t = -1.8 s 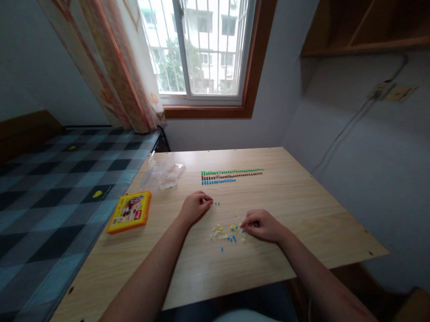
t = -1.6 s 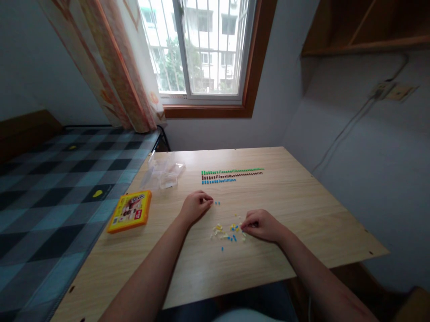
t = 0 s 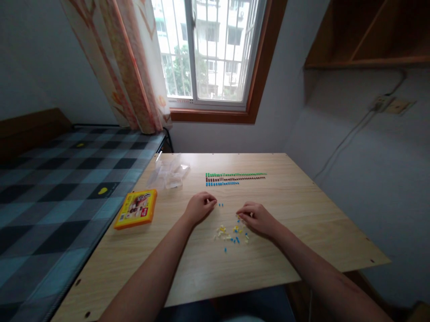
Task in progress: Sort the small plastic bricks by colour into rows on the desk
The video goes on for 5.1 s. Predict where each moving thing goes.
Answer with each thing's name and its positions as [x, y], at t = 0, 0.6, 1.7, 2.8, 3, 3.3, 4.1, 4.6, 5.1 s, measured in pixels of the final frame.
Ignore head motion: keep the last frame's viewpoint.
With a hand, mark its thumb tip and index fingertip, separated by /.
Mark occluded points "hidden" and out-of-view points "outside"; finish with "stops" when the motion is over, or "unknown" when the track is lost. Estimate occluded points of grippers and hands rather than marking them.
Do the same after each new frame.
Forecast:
small blue brick: hidden [237, 223] [225, 205] stops
small blue brick: [237, 238] [237, 238] [237, 238] [236, 240] hidden hidden hidden hidden [231, 208]
left hand: [215, 202]/[216, 204] [214, 202]/[216, 202] [215, 198]/[215, 202] [216, 198]/[216, 202] [217, 198]/[216, 202] [216, 198]/[216, 202] [216, 198]/[215, 203] [216, 198]/[216, 203] [221, 252]/[230, 253]
right hand: [240, 217]/[237, 218] [240, 222]/[237, 225] [229, 206]/[226, 207] [242, 235]/[235, 241] [242, 236]/[236, 242] [243, 236]/[237, 242] [240, 237]/[237, 242] [235, 216]/[233, 218] [234, 206]/[233, 206]

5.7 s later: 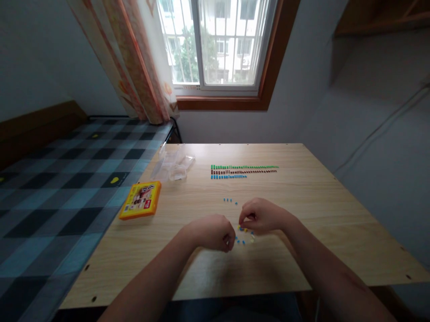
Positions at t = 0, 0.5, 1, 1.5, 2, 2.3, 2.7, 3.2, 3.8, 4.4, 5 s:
small blue brick: hidden hidden [242, 241] [240, 241] hidden hidden hidden hidden hidden [235, 201] [234, 201]
left hand: [223, 246]/[229, 252] [225, 244]/[230, 250] [227, 243]/[227, 248] [215, 212]/[219, 214] [217, 202]/[220, 205] [219, 200]/[221, 203] [220, 201]/[222, 203] [217, 201]/[221, 201] [216, 200]/[219, 201] [219, 202]/[220, 203] [220, 201]/[220, 203]
right hand: [244, 226]/[242, 227] [248, 244]/[242, 241] [248, 240]/[245, 242] [247, 240]/[242, 244] [249, 227]/[244, 231] [252, 209]/[249, 212] [246, 204]/[244, 207] [246, 205]/[243, 207] [238, 203]/[236, 205] [236, 202]/[236, 204] [244, 228]/[240, 230]

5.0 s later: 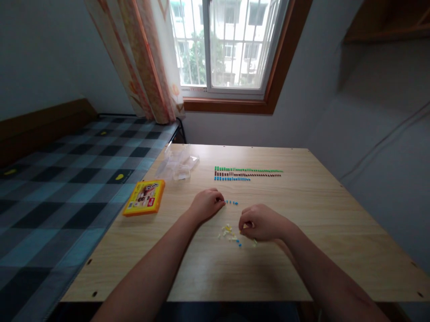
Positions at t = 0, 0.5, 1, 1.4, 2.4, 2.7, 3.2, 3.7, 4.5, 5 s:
small blue brick: [241, 233] [241, 233] hidden hidden hidden hidden [246, 204] [245, 203] [245, 202] [251, 191]
small blue brick: [238, 241] [238, 241] [237, 240] [238, 239] [223, 214] [219, 207] hidden hidden hidden hidden
left hand: [223, 203]/[222, 204] [228, 209]/[226, 209] [233, 238]/[238, 239] [234, 240]/[237, 244] [220, 208]/[222, 210] [217, 204]/[219, 207] [216, 211]/[220, 213] [215, 211]/[217, 214] [214, 202]/[217, 204] [215, 203]/[218, 205]
right hand: [247, 232]/[243, 234] [246, 233]/[243, 235] [254, 227]/[247, 231] [251, 232]/[246, 238] [249, 233]/[242, 235] [248, 231]/[242, 236] [250, 204]/[247, 207] [247, 203]/[247, 203] [247, 203]/[244, 203] [254, 192]/[251, 192]

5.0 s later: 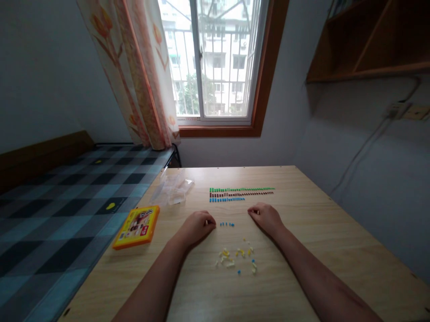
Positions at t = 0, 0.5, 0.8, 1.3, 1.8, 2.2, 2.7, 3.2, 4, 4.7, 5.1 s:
small blue brick: [234, 224] [234, 224] [234, 224] [234, 224] [234, 224] [234, 224] [233, 224] [238, 219] [252, 202] [248, 198] [247, 197]
small blue brick: [248, 211] [247, 198] stops
left hand: [213, 226]/[215, 229] [213, 223]/[215, 224] [214, 223]/[215, 225] [214, 222]/[216, 224] [215, 223]/[216, 223] [215, 218]/[214, 221] [215, 217]/[213, 221] [216, 216]/[213, 221] [216, 216]/[213, 221] [212, 207]/[210, 216] [212, 207]/[210, 215]
right hand: [251, 212]/[248, 213] [250, 198]/[248, 198] [248, 197]/[246, 197] [248, 197]/[246, 196] [247, 197]/[246, 196] [242, 205]/[240, 204] [235, 224]/[234, 223] [242, 217]/[238, 219] [254, 201]/[253, 201] [250, 198]/[250, 198] [249, 197]/[247, 196]

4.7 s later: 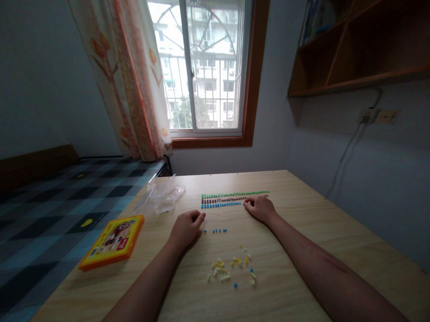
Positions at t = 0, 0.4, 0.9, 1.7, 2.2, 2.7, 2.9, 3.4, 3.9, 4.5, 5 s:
small blue brick: [226, 231] [226, 231] [226, 231] [226, 231] [226, 231] [226, 230] [226, 230] [229, 227] [230, 227] [232, 227] [240, 215]
left hand: [205, 214]/[202, 225] [204, 214]/[203, 224] [207, 220]/[203, 231] [207, 220]/[203, 231] [207, 220]/[203, 231] [201, 230]/[207, 230] [203, 232]/[208, 233] [203, 230]/[208, 232] stops
right hand: [246, 203]/[246, 204] [244, 203]/[243, 203] [244, 203]/[243, 203] [244, 202]/[243, 203] [241, 205]/[239, 206] [231, 231]/[227, 232] [231, 231]/[228, 233] [234, 226]/[230, 229] [236, 228]/[232, 231] stops

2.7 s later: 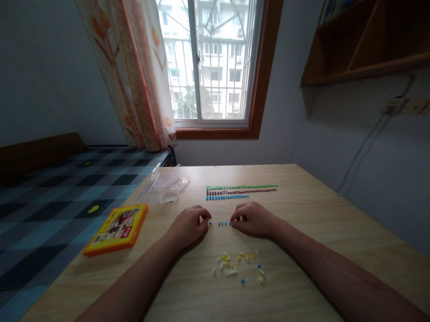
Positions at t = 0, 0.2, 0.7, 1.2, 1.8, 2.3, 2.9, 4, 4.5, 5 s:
small blue brick: [231, 223] [231, 223] [234, 219] [236, 219] [237, 219] [246, 208] [254, 197] [251, 196] stops
right hand: [236, 224]/[231, 224] [235, 223]/[232, 225] [239, 219]/[235, 221] [241, 220]/[237, 223] [243, 218]/[239, 222] [243, 220]/[238, 225] [258, 198]/[253, 199] [253, 197]/[250, 198] [252, 197]/[249, 197] [243, 207]/[236, 208]

